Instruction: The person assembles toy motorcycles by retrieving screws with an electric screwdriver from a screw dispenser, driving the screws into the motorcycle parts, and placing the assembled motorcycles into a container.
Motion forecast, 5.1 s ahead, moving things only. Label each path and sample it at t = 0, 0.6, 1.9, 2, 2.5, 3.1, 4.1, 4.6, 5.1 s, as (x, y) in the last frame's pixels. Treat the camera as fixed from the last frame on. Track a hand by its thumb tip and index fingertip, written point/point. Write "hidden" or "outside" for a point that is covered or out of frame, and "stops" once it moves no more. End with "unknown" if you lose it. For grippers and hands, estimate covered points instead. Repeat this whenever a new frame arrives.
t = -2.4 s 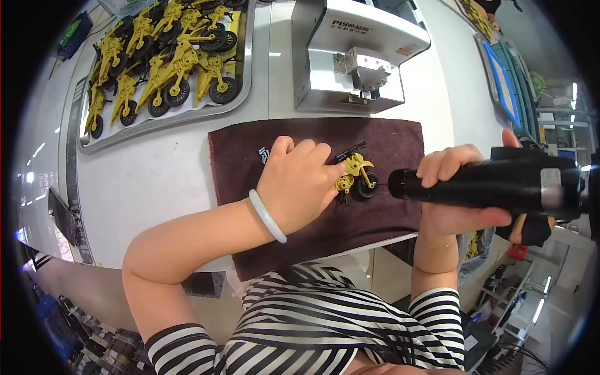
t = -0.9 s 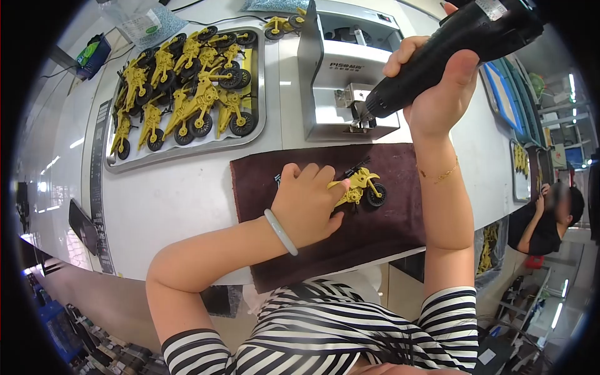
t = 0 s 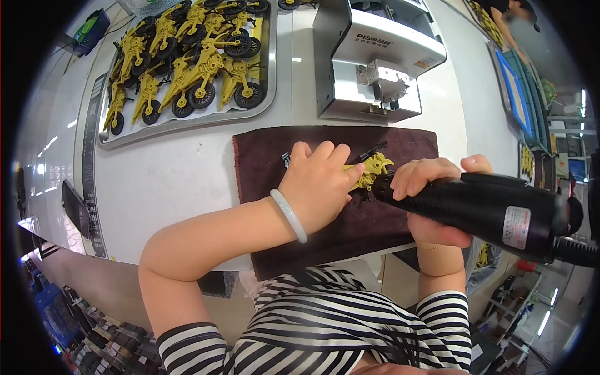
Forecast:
black electric screwdriver: (473, 208) (502, 165) (441, 212) (436, 215) (502, 129) (494, 92) (506, 180) (487, 166) (447, 123)
left hand: (345, 197)/(361, 169) (343, 198)/(361, 169) (337, 191)/(348, 164) (337, 188)/(348, 163) (341, 195)/(351, 166) (342, 193)/(346, 154) (368, 184)/(368, 175) (349, 193)/(351, 154) (347, 189)/(342, 158)
right hand: (462, 252)/(458, 146) (516, 229)/(500, 92) (432, 224)/(435, 151) (428, 223)/(431, 157) (550, 188)/(515, 58) (542, 134)/(477, 49) (560, 242)/(539, 103) (530, 250)/(509, 85) (433, 183)/(399, 70)

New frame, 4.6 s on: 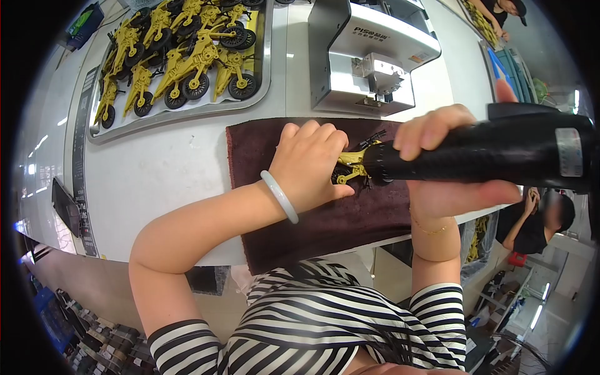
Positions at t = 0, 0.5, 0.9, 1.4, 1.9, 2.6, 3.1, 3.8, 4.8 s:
black electric screwdriver: (483, 153) (444, 111) (435, 107) (528, 164) (476, 137) (463, 146) (469, 142) (540, 89) (498, 143)
yellow toy motorcycle: (354, 164) (352, 170) (352, 169) (367, 165) (358, 169) (163, 308) hidden hidden hidden
yellow toy motorcycle: (126, 39) (126, 39) (126, 39) (126, 39) (126, 39) (126, 39) (126, 39) (366, 183) (357, 178)
left hand: (343, 184)/(345, 145) (341, 181)/(335, 150) (340, 179)/(333, 140) (341, 187)/(341, 140) (358, 207)/(353, 126) (135, 321)/(123, 288) (137, 44)/(113, 59) (344, 199)/(352, 175) (343, 193)/(347, 176)
right hand: (527, 234)/(503, 78) (434, 166)/(397, 62) (429, 163)/(384, 71) (553, 207)/(528, 107) (504, 137)/(483, 111) (494, 135)/(475, 111) (496, 136)/(476, 111) (548, 90)/(532, 68) (512, 198)/(472, 83)

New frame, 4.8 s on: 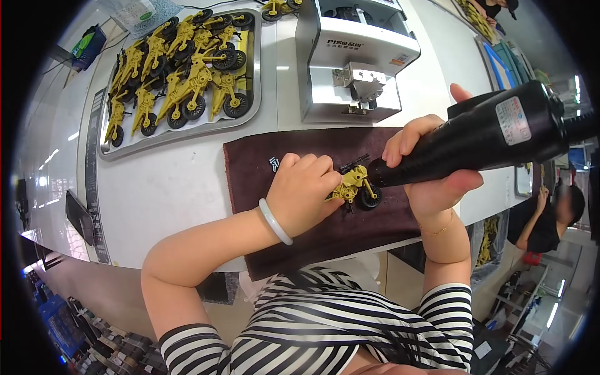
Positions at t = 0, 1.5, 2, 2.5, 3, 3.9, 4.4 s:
black electric screwdriver: (473, 136) (455, 61) (473, 201) (456, 211) (477, 130) (449, 203) (425, 197)
right hand: (487, 194)/(446, 78) (499, 74)/(427, 31) (488, 257)/(484, 143) (459, 264)/(470, 169) (540, 187)/(506, 64) (481, 285)/(440, 152) (439, 261)/(443, 138)

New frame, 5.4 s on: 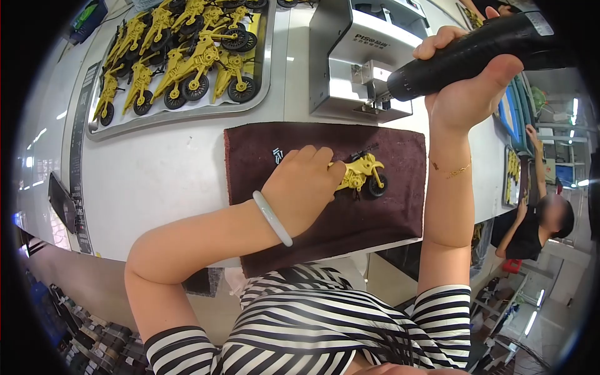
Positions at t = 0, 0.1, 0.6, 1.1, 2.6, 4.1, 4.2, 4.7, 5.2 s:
black electric screwdriver: (473, 56) (476, 62) (438, 212) (417, 225) (444, 135) (471, 152) (470, 151) (474, 164) (480, 166)
yellow toy motorcycle: (355, 174) (357, 172) (353, 170) (352, 171) (348, 181) (169, 293) (150, 314) hidden hidden
left hand: (324, 199)/(341, 170) (327, 197)/(342, 169) (325, 194)/(337, 164) (322, 193)/(335, 164) (328, 193)/(330, 158) (143, 309)/(149, 272) (132, 331)/(128, 299) (108, 148)/(106, 140) (113, 100)/(98, 90)
right hand: (516, 80)/(497, 14) (521, 92)/(494, 30) (476, 274)/(429, 183) (413, 278)/(413, 179) (467, 192)/(418, 65) (476, 142)/(482, 134) (477, 142)/(482, 132) (485, 156)/(486, 145) (486, 158)/(490, 143)

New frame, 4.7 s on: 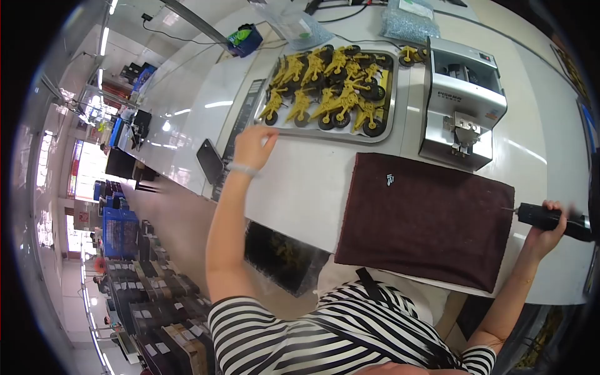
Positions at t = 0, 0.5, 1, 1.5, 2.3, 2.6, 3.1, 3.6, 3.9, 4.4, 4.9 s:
black electric screwdriver: (553, 220) (557, 221) (549, 208) (541, 99) (516, 93) (519, 162) (496, 185) (497, 163) (505, 91) (519, 200) (504, 238)
yellow toy motorcycle: (272, 106) (272, 106) (428, 195) (443, 215) stops
left hand: (272, 138)/(271, 133) (277, 110)/(264, 99) (410, 203)/(418, 181) (423, 226)/(435, 212) (422, 223)/(436, 208) (425, 221)/(439, 209) (428, 219)/(435, 212) (425, 220)/(437, 211) (423, 221)/(439, 209) stops
right hand: (562, 211)/(567, 200) (562, 211)/(569, 197) (559, 200)/(560, 182) (566, 117)/(535, 73) (545, 118)/(491, 93) (540, 191)/(513, 113) (480, 214)/(488, 148) (505, 202)/(482, 133) (535, 97)/(504, 55) (545, 253)/(541, 138) (497, 288)/(527, 199)

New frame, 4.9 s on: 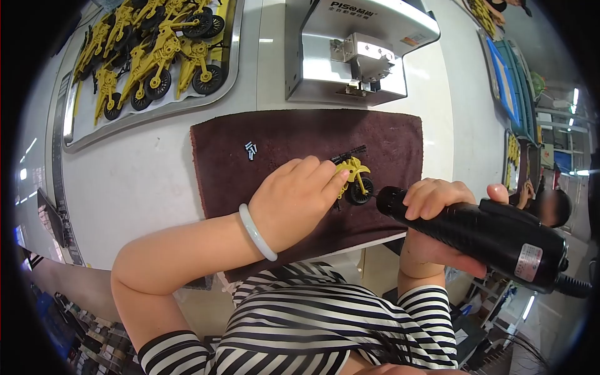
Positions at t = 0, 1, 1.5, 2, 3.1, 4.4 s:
black electric screwdriver: (473, 230) (486, 28) (489, 134) (445, 235) (490, 30) (419, 109)
yellow toy motorcycle: (348, 178) (348, 177) (341, 180) (338, 178) (343, 171) (327, 180)
left hand: (325, 194)/(346, 174) (319, 197)/(335, 173) (316, 201)/(327, 173) (315, 198)/(322, 173) (322, 200)/(331, 166) (311, 196)/(308, 160)
right hand: (476, 294)/(498, 176) (558, 83)/(470, 0) (555, 194)/(485, 41) (463, 309)/(478, 163) (561, 91)/(470, 4) (461, 195)/(361, 59)

